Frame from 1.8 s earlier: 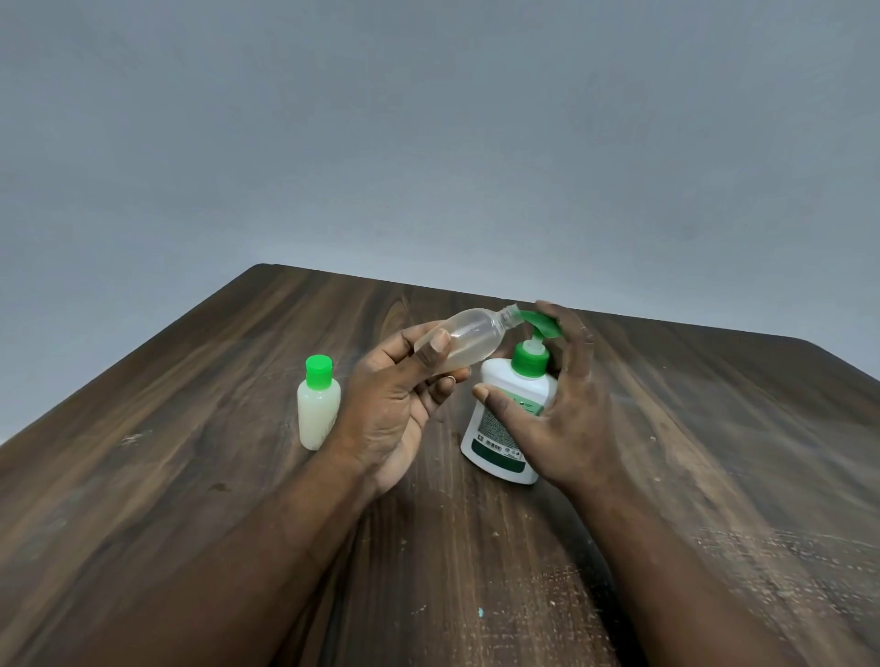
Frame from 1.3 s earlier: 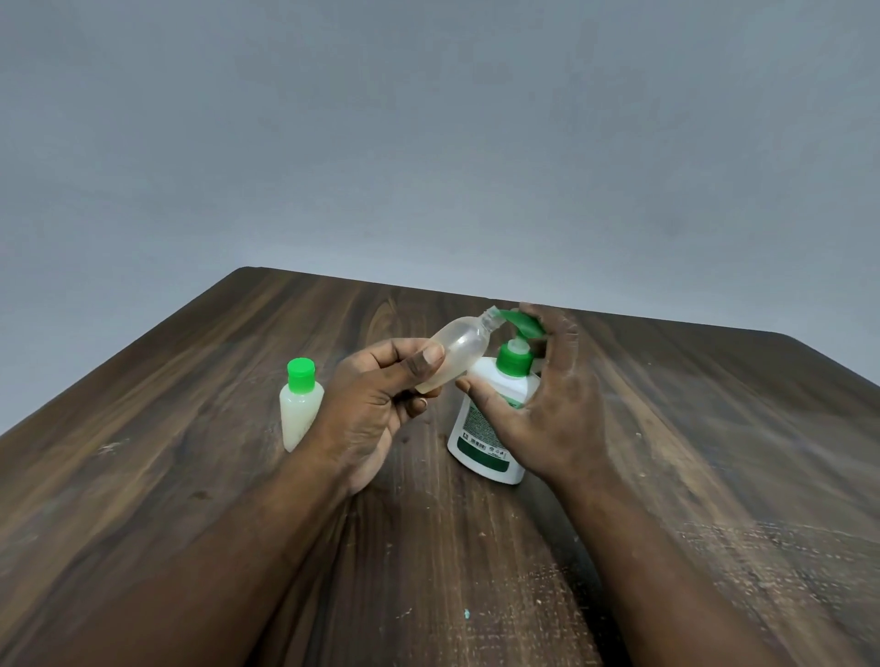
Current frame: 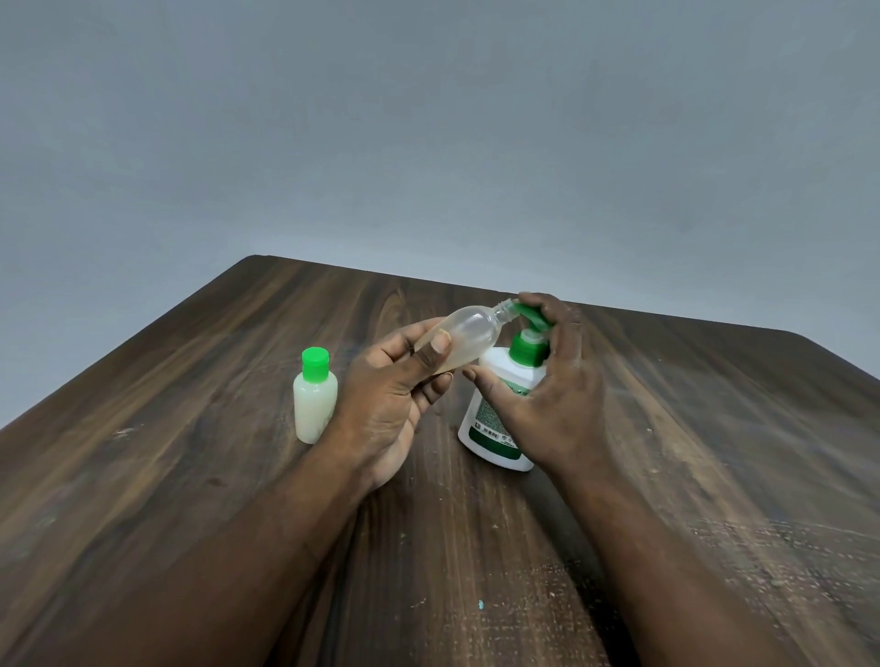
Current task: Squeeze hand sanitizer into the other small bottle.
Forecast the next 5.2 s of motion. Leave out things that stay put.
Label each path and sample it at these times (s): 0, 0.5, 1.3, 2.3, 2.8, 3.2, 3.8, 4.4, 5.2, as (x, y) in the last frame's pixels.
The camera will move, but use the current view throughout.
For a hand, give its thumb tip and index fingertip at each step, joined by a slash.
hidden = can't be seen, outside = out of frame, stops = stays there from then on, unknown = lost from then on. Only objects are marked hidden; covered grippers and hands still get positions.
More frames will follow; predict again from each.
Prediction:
small clear uncapped bottle: (461, 337) (477, 347) (467, 332) stops
left hand: (443, 338)/(450, 325) (477, 368)/(464, 337) (464, 351)/(455, 320) (470, 354)/(457, 319) (467, 361)/(460, 316) (467, 355)/(473, 320) stops
right hand: (469, 371)/(527, 299) (509, 376)/(532, 304) (482, 360)/(542, 301) (483, 358)/(541, 305) (483, 360)/(545, 305) (477, 360)/(545, 309) (481, 359)/(542, 310) (483, 358)/(545, 309) (479, 360)/(548, 308)

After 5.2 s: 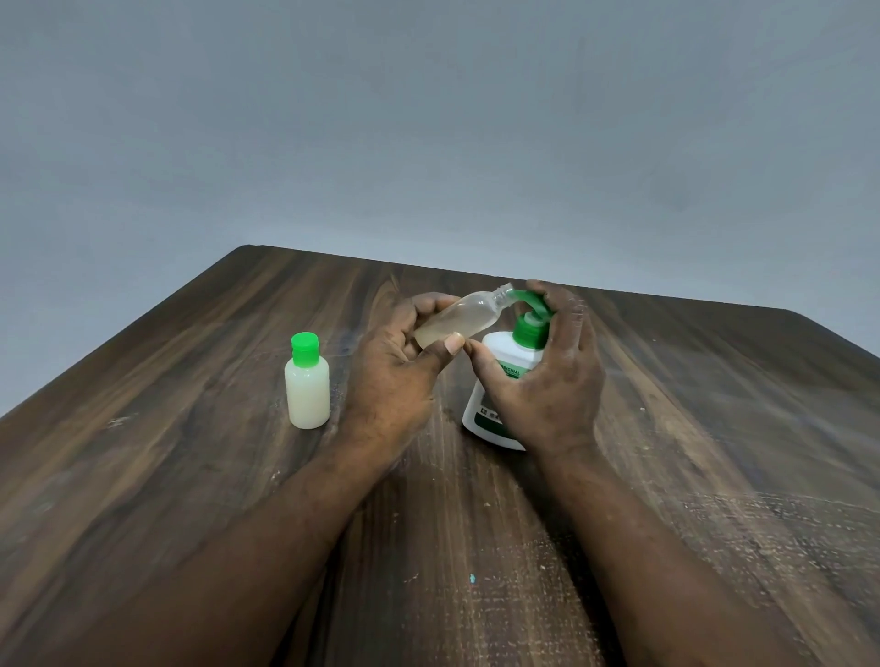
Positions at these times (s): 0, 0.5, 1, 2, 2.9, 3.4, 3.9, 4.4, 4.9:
left hand: (455, 338)/(455, 304) (453, 338)/(454, 303) (452, 337)/(453, 302) (449, 336)/(450, 299) (459, 331)/(460, 293) (464, 321)/(472, 290) (455, 320)/(464, 283) (454, 322)/(459, 287) (454, 322)/(457, 287)

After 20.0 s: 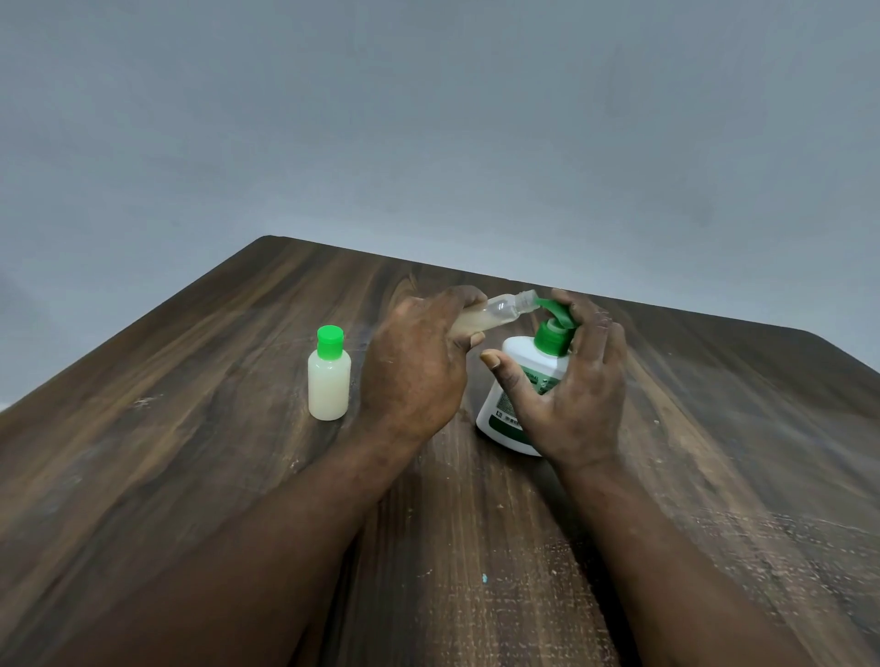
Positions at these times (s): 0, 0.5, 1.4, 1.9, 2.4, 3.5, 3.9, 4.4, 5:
right hand: (494, 344)/(562, 299) (494, 346)/(561, 298) (498, 340)/(560, 298) (500, 338)/(562, 296) (499, 340)/(562, 296) (567, 313)/(561, 285) (574, 311)/(568, 294) (574, 311)/(567, 278) (525, 330)/(562, 285)

